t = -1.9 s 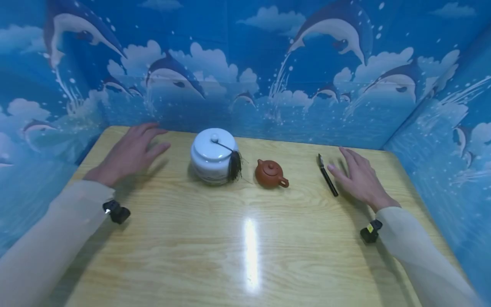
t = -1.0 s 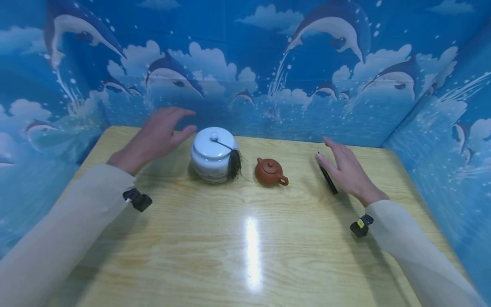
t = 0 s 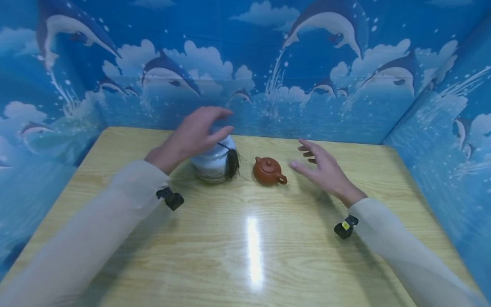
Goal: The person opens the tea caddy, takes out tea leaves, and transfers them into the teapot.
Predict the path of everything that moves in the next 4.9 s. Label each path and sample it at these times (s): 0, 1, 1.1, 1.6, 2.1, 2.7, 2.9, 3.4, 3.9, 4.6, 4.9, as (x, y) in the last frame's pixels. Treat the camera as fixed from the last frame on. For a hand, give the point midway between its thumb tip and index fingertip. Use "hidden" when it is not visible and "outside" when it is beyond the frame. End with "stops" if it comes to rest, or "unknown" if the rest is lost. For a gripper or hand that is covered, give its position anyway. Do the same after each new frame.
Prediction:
small red clay teapot lid: (269, 165) (269, 165) (269, 165) (269, 165) (271, 167) (271, 166) (271, 165) (271, 170) (265, 184) (261, 202) (260, 204)
left hand: (232, 122) (267, 142) (269, 145) (274, 157) (273, 162) (273, 162) (274, 162) (275, 167) (267, 183) (264, 201) (263, 203)
right hand: (294, 150) (278, 160) (277, 160) (274, 165) (273, 169) stops

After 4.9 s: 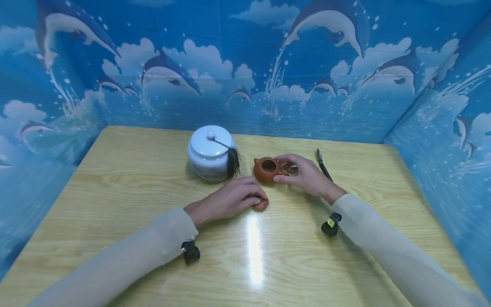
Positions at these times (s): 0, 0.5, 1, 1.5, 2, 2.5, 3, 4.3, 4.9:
left hand: (263, 202) (261, 196) (239, 170) (207, 152) (198, 141) (202, 143) stops
right hand: (274, 169) (275, 166) (273, 155) (259, 146) (245, 136) (228, 132) (210, 130) (205, 137) (206, 130)

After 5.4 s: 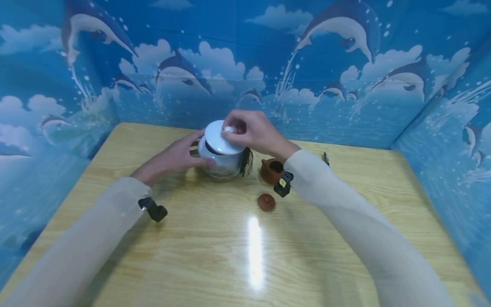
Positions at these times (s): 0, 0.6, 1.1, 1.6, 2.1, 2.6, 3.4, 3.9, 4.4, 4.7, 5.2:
white caddy lid with tassel: (226, 136) (223, 155) (225, 176) (223, 195) (221, 203) stops
right hand: (223, 133) (221, 153) (221, 176) (219, 195) (218, 203) (216, 206) (225, 197) (254, 180) (282, 169) (297, 164) (317, 170)

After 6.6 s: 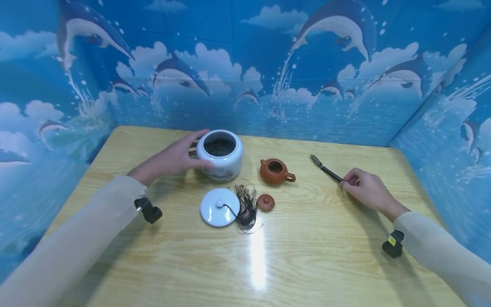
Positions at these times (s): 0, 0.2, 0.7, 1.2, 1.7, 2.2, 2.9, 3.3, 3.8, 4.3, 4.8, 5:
black tea scoop: (329, 171) (330, 170) (335, 164) (335, 159) (330, 137) (292, 123) (253, 123) (240, 129) (237, 135) (237, 142) stops
right hand: (341, 183) (345, 177) (353, 164) (353, 154) (351, 126) (315, 111) (272, 111) (253, 118) (243, 130) (242, 137) stops

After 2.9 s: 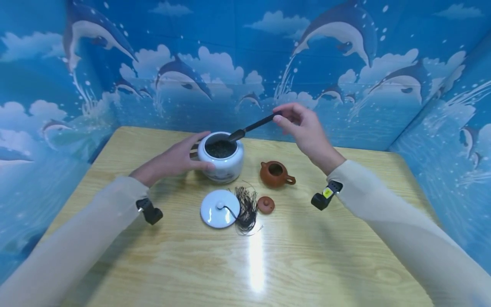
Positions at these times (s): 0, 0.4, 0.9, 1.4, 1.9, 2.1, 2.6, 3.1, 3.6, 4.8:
black tea scoop: (255, 125) (242, 130) (239, 137) (239, 144) (237, 146) (237, 146) (237, 139) (242, 136) (261, 131) (299, 156)
right hand: (273, 114) (254, 121) (245, 132) (243, 139) (240, 141) (240, 140) (250, 131) (261, 127) (283, 124) (319, 151)

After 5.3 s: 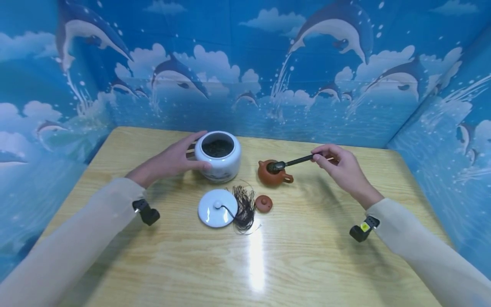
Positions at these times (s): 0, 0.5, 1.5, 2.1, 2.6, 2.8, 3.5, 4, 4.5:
black tea scoop: (295, 161) (293, 158) (295, 143) (260, 129) (241, 132) (236, 134) (234, 143) stops
right hand: (312, 154) (311, 150) (313, 134) (281, 119) (255, 122) (248, 125) (236, 141) stops

